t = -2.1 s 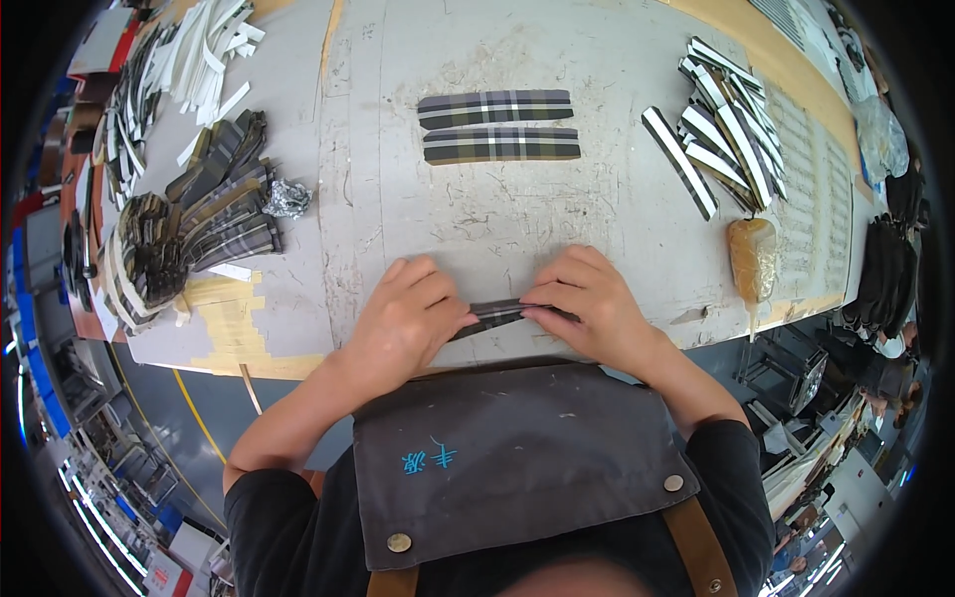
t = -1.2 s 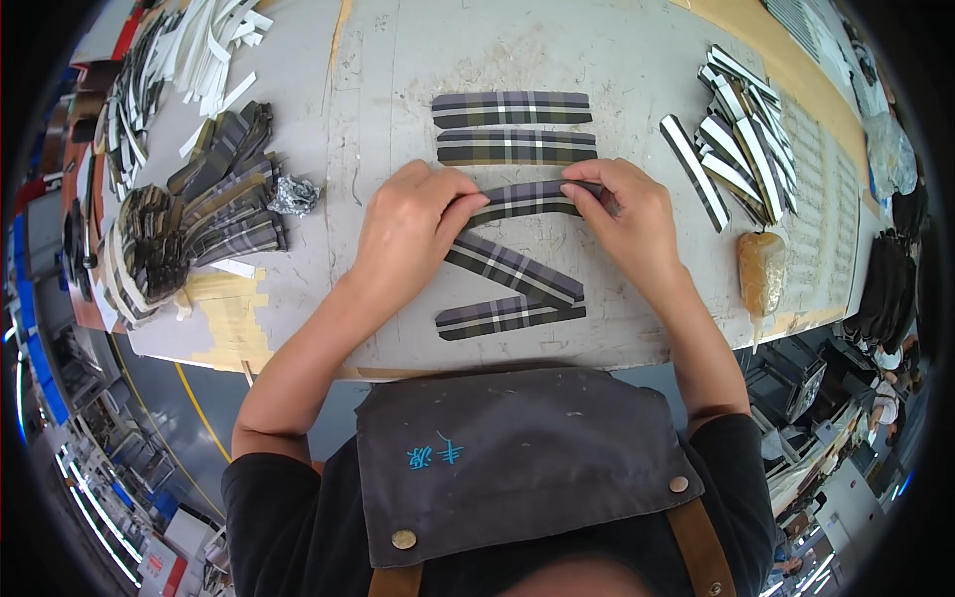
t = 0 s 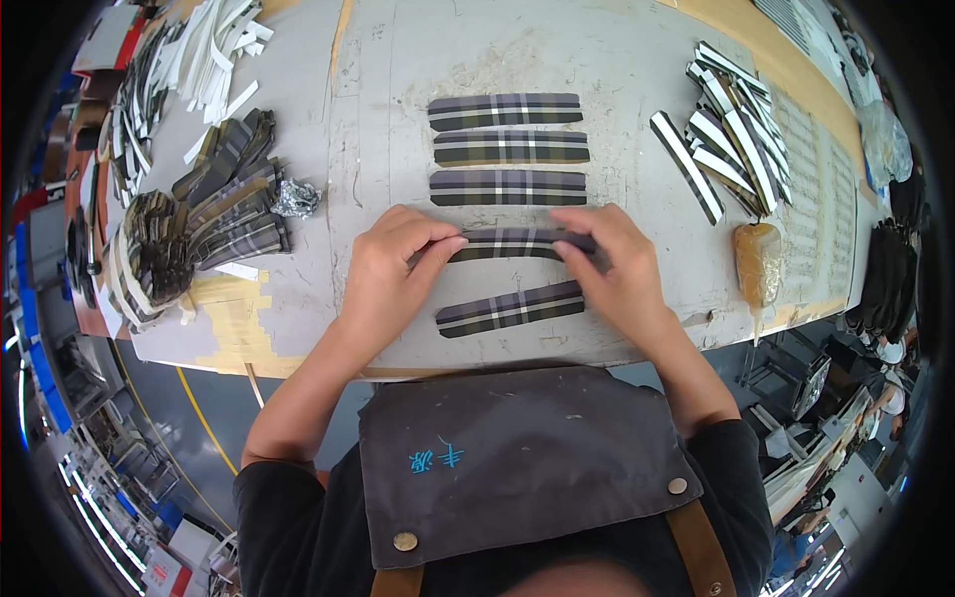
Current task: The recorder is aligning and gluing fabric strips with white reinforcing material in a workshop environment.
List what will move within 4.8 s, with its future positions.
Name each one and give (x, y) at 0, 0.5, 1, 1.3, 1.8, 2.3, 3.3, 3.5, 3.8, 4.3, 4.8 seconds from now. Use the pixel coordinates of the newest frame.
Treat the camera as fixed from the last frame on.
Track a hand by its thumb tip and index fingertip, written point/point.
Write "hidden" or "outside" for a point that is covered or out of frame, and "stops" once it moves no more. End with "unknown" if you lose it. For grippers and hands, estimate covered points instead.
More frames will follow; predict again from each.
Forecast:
plaid fabric strip: (510, 307) (510, 307) (519, 301) (510, 266) (503, 263) (505, 254) stops
amber glue squeeze bottle: (758, 264) (758, 264) (758, 264) (758, 264) (758, 264) (758, 264) (763, 212) (662, 185) (626, 173) (538, 227) (496, 248)
left hand: (456, 249)/(454, 240) (450, 265)/(468, 241) (470, 319)/(466, 309) (449, 268)/(453, 242) (461, 312)/(480, 279) (481, 283)/(491, 239) (518, 328)/(514, 278) (526, 333)/(517, 278) (527, 338)/(517, 281) (535, 341)/(523, 286) (538, 344)/(525, 294)
right hand: (558, 257)/(556, 221) (578, 257)/(574, 240) (562, 302)/(570, 282) (567, 276)/(568, 256) (594, 292)/(581, 265) (578, 275)/(571, 241) (817, 238)/(781, 154) (724, 185)/(676, 117) (669, 169)/(635, 102) (507, 274)/(552, 146) (471, 308)/(549, 117)

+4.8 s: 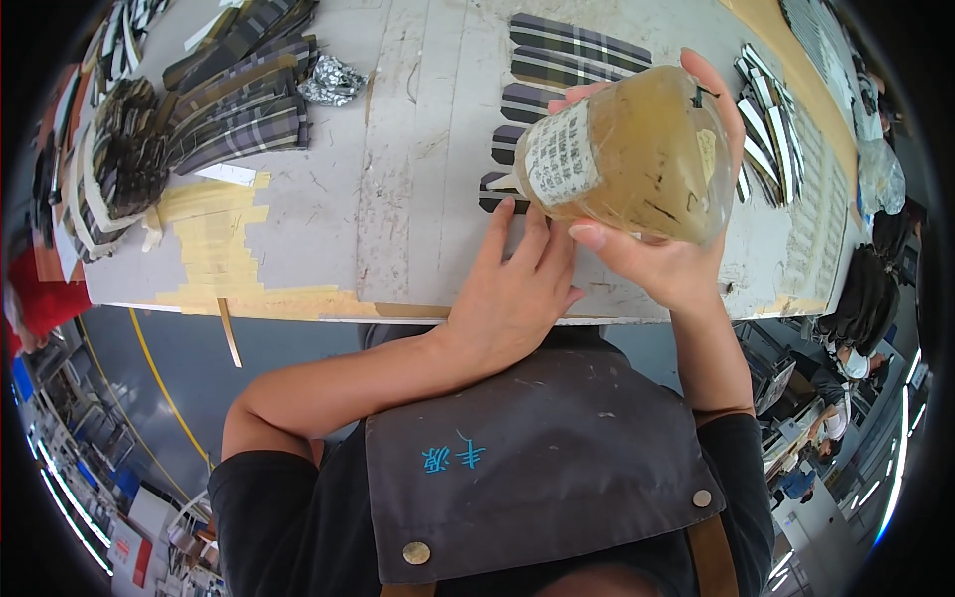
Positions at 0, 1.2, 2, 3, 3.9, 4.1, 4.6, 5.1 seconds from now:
amber glue squeeze bottle: (627, 157) (713, 186) (636, 170) (803, 202) (686, 111) (723, 143) (752, 169) (660, 113)
left hand: (570, 294)/(566, 238) (557, 289)/(560, 223) (562, 303)/(557, 239) (553, 289)/(562, 231) (518, 225)/(521, 173) (516, 226)/(519, 177) (511, 220)/(518, 171) (511, 225)/(506, 183)
right hand: (564, 227)/(681, 53) (646, 200)/(734, 141) (541, 218)/(657, 103) (820, 209)/(817, 165) (599, 142)/(702, 67) (661, 158)/(737, 102) (706, 179)/(760, 134) (564, 160)/(672, 66)

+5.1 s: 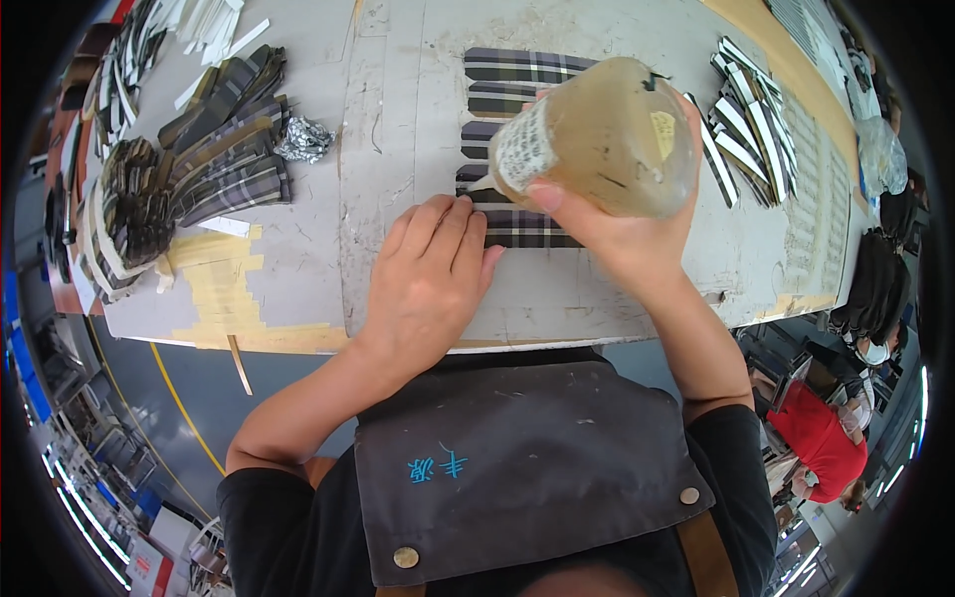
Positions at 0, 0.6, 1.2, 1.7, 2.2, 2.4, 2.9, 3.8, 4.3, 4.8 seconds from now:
amber glue squeeze bottle: (594, 142) (733, 196) (640, 82) (610, 77) (730, 138) (725, 136) (585, 78) (793, 173) (703, 77) (588, 23)
left hand: (486, 256)/(476, 218) (474, 246)/(477, 211) (532, 234)/(529, 186) (529, 227)/(520, 173) (523, 215)/(515, 171) (524, 217)/(521, 170) (528, 229)/(522, 172) (513, 204)/(514, 163) (487, 163)/(492, 124) (491, 160)/(484, 118)
right hand: (515, 197)/(622, 80) (696, 205)/(759, 160) (586, 108)/(662, 38) (539, 118)/(632, 26) (688, 143)/(748, 107) (683, 146)/(737, 99) (514, 129)/(610, 27) (799, 174)/(811, 141) (671, 88)/(719, 45) (516, 61)/outside

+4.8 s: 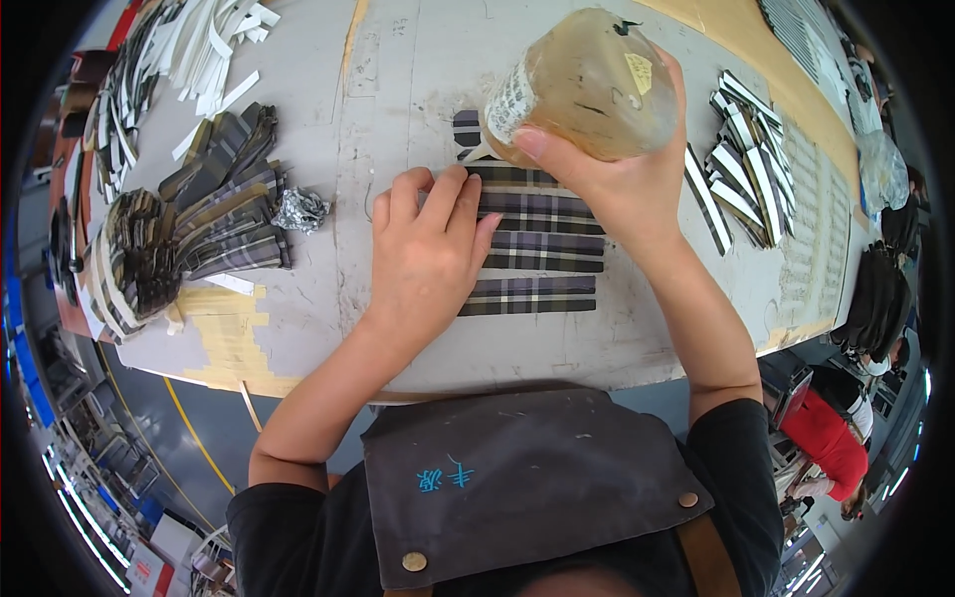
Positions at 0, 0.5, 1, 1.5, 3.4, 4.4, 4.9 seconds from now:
amber glue squeeze bottle: (579, 93) (742, 176) (859, 171) (828, 166) (741, 150) (593, 40) (636, 48)
left hand: (483, 221)/(475, 181) (475, 225)/(470, 187) (467, 221)/(465, 185) (459, 212)/(451, 182) (435, 228)/(452, 191) (433, 183)/(460, 146) (431, 183)/(458, 146)
right hand: (503, 140)/(603, 34) (652, 165)/(723, 108) (733, 163)/(732, 130) (754, 122)/(704, 75) (644, 178)/(718, 107) (557, 78)/(609, 17) (590, 91)/(658, 26)

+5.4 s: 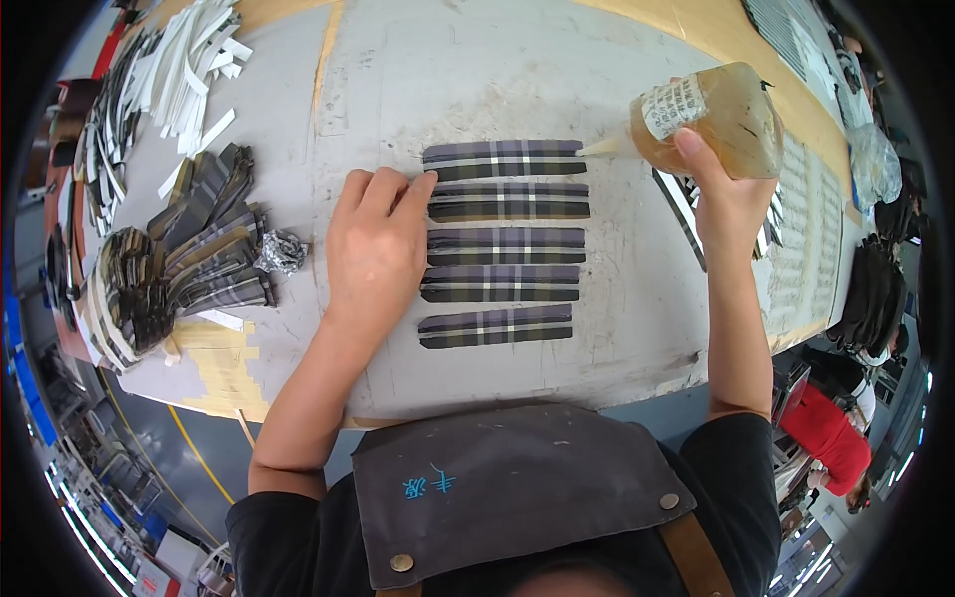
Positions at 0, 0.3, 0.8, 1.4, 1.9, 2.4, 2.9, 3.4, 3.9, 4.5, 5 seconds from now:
amber glue squeeze bottle: (704, 124) (575, 91) (619, 104) (771, 174) (774, 287) (775, 304) stops
small bunch of white strips: hidden hidden hidden hidden hidden hidden hidden (178, 5) (655, 327) (664, 290) (679, 322)
left hand: (402, 216)/(430, 176) (405, 219)/(429, 182) (405, 219)/(428, 182) (407, 215)/(424, 181) (257, 136)/(256, 114) (208, 51)/(197, 53) (196, 62)/(190, 62) (191, 11)/(193, 13) (600, 354)/(610, 325) (567, 351)/(578, 333) (527, 344)/(529, 335)
right hand: (661, 130)/(710, 89) (519, 133)/(602, 43) (569, 135)/(643, 60) (769, 180)/(780, 151) (761, 291)/(788, 267) (781, 260)/(797, 244) (742, 239)/(754, 219) (715, 243)/(721, 217) (681, 283)/(641, 277) (667, 287)/(674, 270) (550, 371)/(546, 354)

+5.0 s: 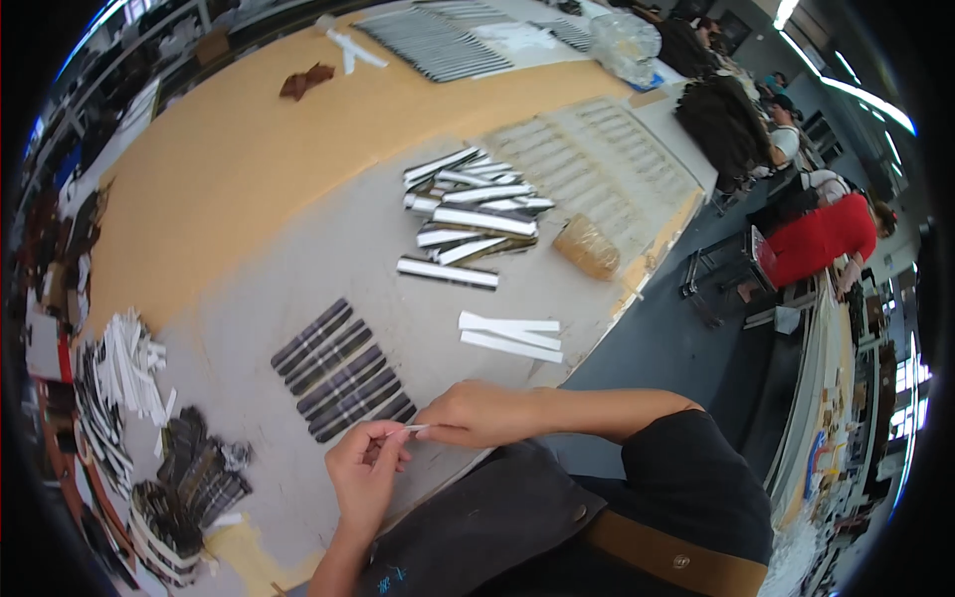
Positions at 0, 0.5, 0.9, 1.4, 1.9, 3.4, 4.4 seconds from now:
white reinforcing strip: (416, 428) (393, 438) (385, 435) (384, 434) (382, 433) (385, 420) (385, 420)
left hand: (397, 431)/(396, 424) (357, 468)/(358, 471) (349, 466)/(346, 475) (345, 466)/(344, 476) (346, 464)/(343, 476) (411, 431)/(401, 430) (403, 435)/(391, 430)
right hand: (429, 438)/(426, 431) (441, 411)/(446, 411) (433, 401)/(443, 398) (432, 398)/(443, 396) (436, 401)/(427, 395) (423, 412)/(411, 431) (415, 420)/(410, 439)

